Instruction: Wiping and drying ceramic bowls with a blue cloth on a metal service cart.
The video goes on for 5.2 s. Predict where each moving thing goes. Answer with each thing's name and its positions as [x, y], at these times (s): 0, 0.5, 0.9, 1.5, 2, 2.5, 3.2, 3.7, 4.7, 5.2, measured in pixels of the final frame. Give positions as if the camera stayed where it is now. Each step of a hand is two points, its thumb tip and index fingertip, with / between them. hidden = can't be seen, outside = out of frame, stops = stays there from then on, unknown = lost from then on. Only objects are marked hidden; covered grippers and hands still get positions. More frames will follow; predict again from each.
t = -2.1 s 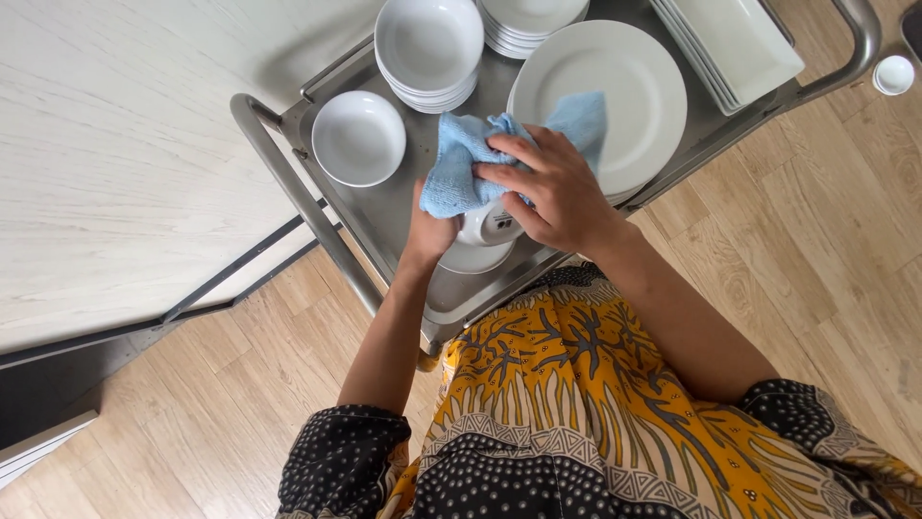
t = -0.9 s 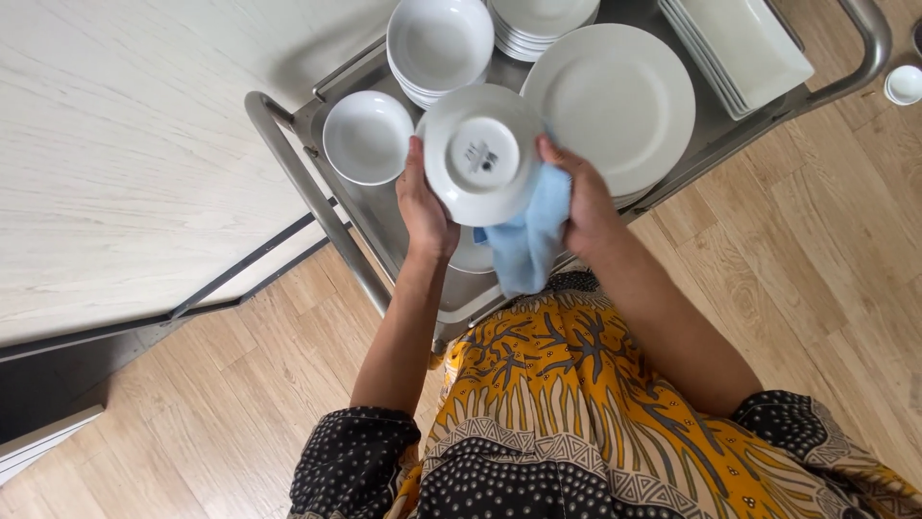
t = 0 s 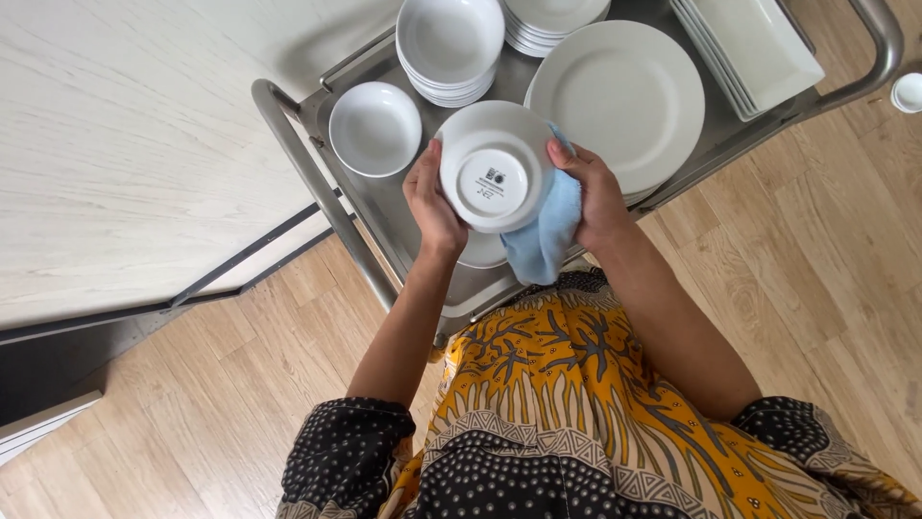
light blue cloth: [547, 231] [565, 207] [545, 214] [570, 103] [470, 150] [547, 171] [561, 235] [547, 216] [543, 228] [547, 182]
white ceramic bowl: [494, 166] [508, 162] [499, 153] [498, 164] [471, 151] [515, 159] [535, 158] [517, 157] [511, 154] [482, 152]
left hand: [434, 144]/[455, 159] [444, 129]/[472, 160] [432, 142]/[461, 167] [462, 140]/[479, 162] [466, 145]/[479, 175] [523, 202]/[507, 224] [558, 230]/[545, 174] [555, 176]/[483, 103] [456, 126]/[471, 112] [430, 132]/[427, 118]
right hand: [534, 132]/[528, 151] [559, 103]/[524, 122] [530, 175]/[523, 144] [539, 118]/[559, 107] [478, 207]/[464, 164] [534, 98]/[517, 111] [583, 119]/[535, 127] [554, 121]/[516, 123] [564, 111]/[542, 121] [542, 105]/[549, 122]

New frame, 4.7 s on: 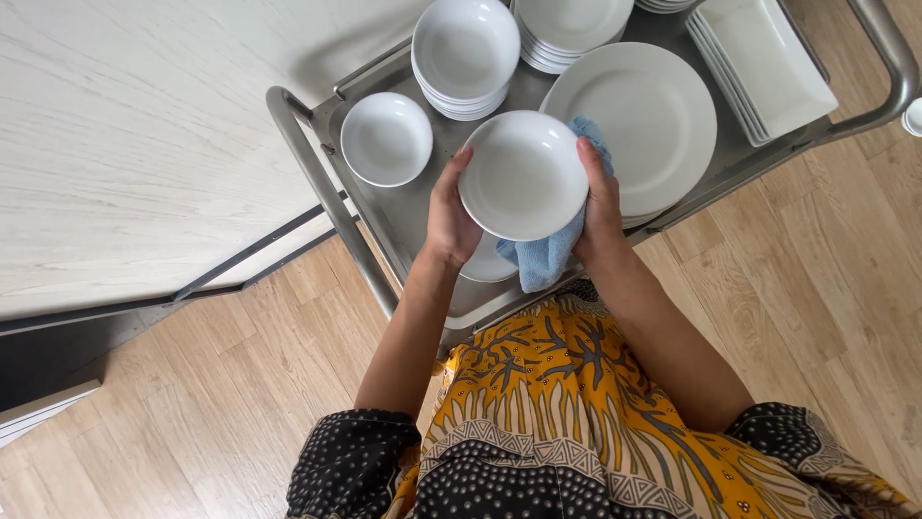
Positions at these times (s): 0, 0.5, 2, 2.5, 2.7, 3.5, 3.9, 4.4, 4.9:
light blue cloth: [552, 249] [558, 204] [490, 161] [488, 165] [485, 166] [484, 146] [486, 176] [496, 159] [487, 131]
white ceramic bowl: [523, 174] [496, 170] [489, 166] [491, 170] [488, 170] [487, 179] [502, 172] [499, 176] [514, 182]
left hand: [470, 144]/[484, 130] [443, 148]/[440, 132] [445, 168]/[452, 132] [450, 170]/[454, 129] [448, 170]/[451, 128] [455, 167]/[462, 135] [460, 167]/[463, 131] [465, 169]/[466, 135] [476, 177]/[479, 150]
right hand: [578, 137]/[555, 143] [556, 129]/[562, 144] [465, 221]/[473, 190] [470, 223]/[481, 192] [471, 226]/[479, 194] [484, 197]/[481, 156] [472, 219]/[496, 203] [490, 216]/[500, 179] [491, 189]/[501, 146]

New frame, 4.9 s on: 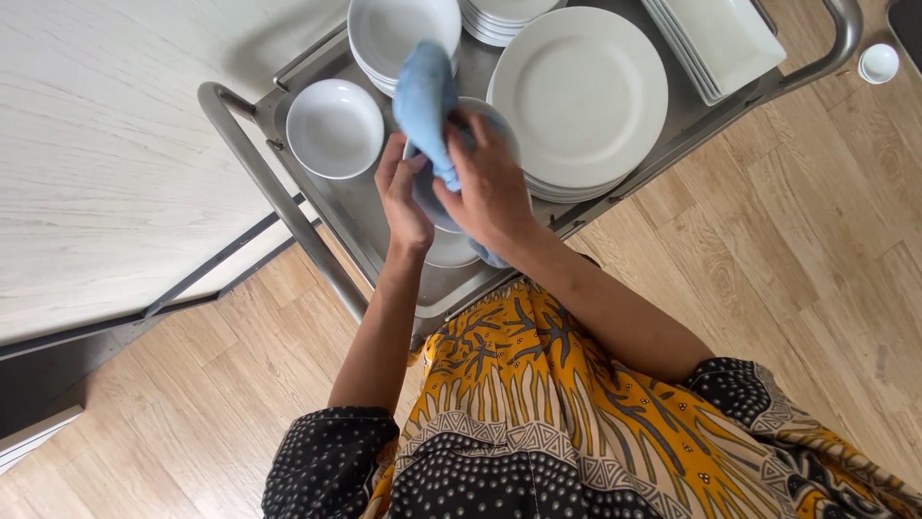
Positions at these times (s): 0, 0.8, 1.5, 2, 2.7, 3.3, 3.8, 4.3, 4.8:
light blue cloth: [428, 112] [449, 125] [528, 252] [520, 257] [516, 247] [518, 253] [522, 250] [491, 218] [467, 211]
white ceramic bowl: [461, 163] [445, 179] [430, 208] [443, 224] [443, 214] [444, 223] stops
white ceramic bowl: [336, 128] [336, 128] [336, 128] [336, 128] [336, 128] [334, 130] [335, 129] [345, 140] [351, 149]
left hand: [424, 162]/[424, 133] [414, 174]/[414, 133] [376, 195]/[373, 169] [396, 225]/[394, 200] [400, 218]/[388, 195] [333, 154]/[337, 169] [336, 159]/[333, 173] [346, 181]/[305, 174] [344, 189]/[308, 169]
right hand: [440, 173]/[444, 127] [456, 183]/[445, 131] [496, 214]/[485, 176] [494, 214]/[486, 187] [493, 209]/[490, 180] [497, 216]/[483, 196] [495, 210]/[479, 195] [457, 179]/[444, 161] [430, 167]/[418, 147]

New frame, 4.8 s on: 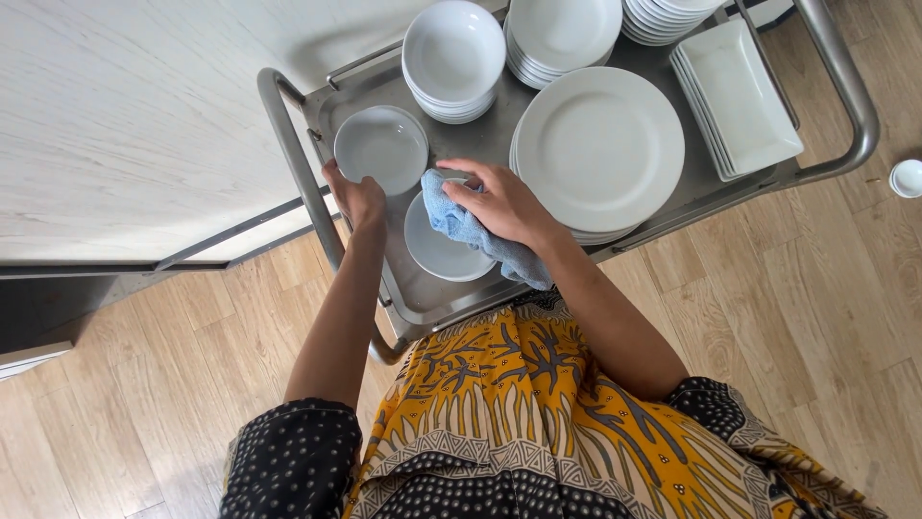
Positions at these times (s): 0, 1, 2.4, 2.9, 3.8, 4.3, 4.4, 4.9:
light blue cloth: [468, 226] [547, 149] [517, 187] [465, 158] [452, 163] [538, 199] [526, 156] [532, 200]
white ceramic bowl: [379, 151] [412, 123] [496, 160] [472, 189] [456, 200] [480, 192] [485, 189] [496, 189]
left hand: [365, 186]/[336, 161] [369, 133]/[352, 107] [436, 142]/[497, 124] [409, 154]/[470, 134] [395, 178]/[458, 148] [417, 189]/[467, 157] [422, 193]/[472, 159] [428, 193]/[473, 158]
right hand: [442, 179]/[436, 160] [584, 123]/[589, 91] [525, 205]/[527, 206] [465, 224]/[446, 165] [454, 203]/[430, 177] [523, 186]/[505, 182] [524, 155]/[502, 119] [549, 205]/[530, 204]

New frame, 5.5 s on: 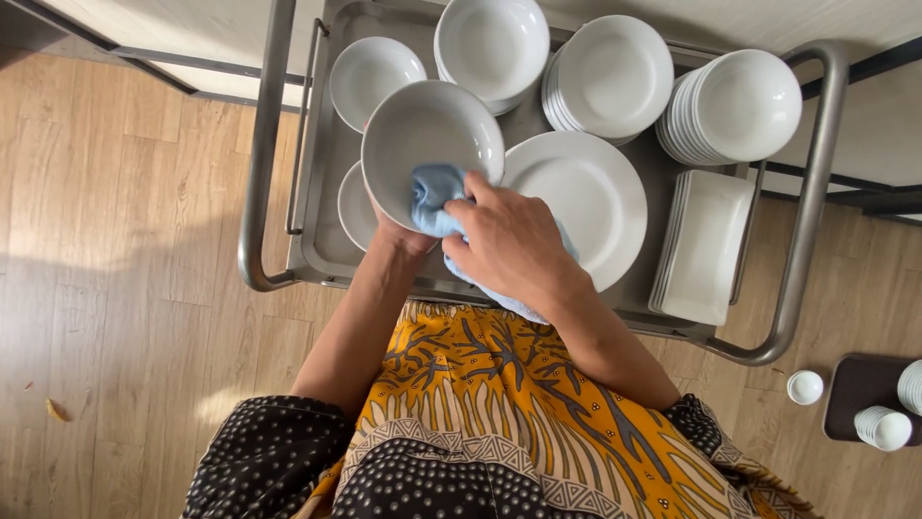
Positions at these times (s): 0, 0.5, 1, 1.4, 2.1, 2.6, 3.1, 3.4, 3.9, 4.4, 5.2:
light blue cloth: [444, 205] [442, 174] [432, 153] [440, 228] [442, 218] [418, 179] [423, 191] [407, 160] [389, 164] [412, 171] [394, 211]
white ceramic bowl: [432, 156] [439, 176] [438, 203] [425, 181] [428, 174] [437, 182] [412, 177] [423, 182] [396, 172] [397, 164] [378, 164]
left hand: [386, 132]/[447, 129] [379, 154]/[439, 145] [380, 167]/[438, 156] [363, 160]/[421, 149] [370, 154]/[428, 145] [377, 155]/[432, 144] [353, 147]/[410, 136] [362, 145]/[419, 137] [339, 134]/[398, 128] [337, 114]/[403, 115] [334, 124]/[400, 118]
right hand: [455, 237]/[454, 215] [452, 216]/[452, 166] [446, 190]/[419, 137] [447, 256]/[443, 241] [450, 250]/[454, 237] [409, 231]/[397, 166] [459, 220]/[431, 200] [412, 214]/[394, 151] [413, 213]/[393, 179] [397, 221]/[413, 192] [402, 228]/[406, 227]

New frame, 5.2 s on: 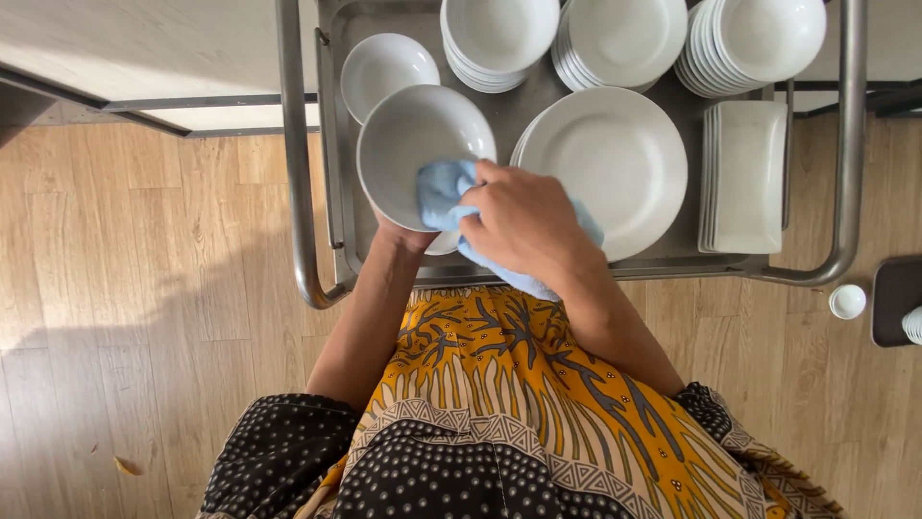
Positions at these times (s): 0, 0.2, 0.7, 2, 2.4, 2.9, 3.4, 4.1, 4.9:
light blue cloth: [454, 199] [469, 97] [464, 204] [398, 215] [477, 225] [435, 167] [470, 165] [460, 223] [467, 258]
white ceramic bowl: [425, 157] [419, 158] [422, 177] [411, 170] [418, 204] [416, 194] [398, 176] [401, 176] [418, 186]
left hand: [379, 126]/[438, 106] [374, 129]/[433, 109] [368, 145]/[424, 124] [354, 171]/[367, 131] [354, 147]/[408, 163] [428, 187]/[426, 221] [323, 198]/[366, 192] [350, 148]/[380, 163] [400, 219]/[412, 239]
right hand: [467, 214]/[466, 213] [477, 154]/[475, 99] [482, 223]/[478, 222] [397, 265]/[391, 215] [485, 214]/[481, 212] [437, 213]/[430, 169] [472, 157]/[470, 121] [457, 167]/[462, 160] [482, 195]/[475, 191]

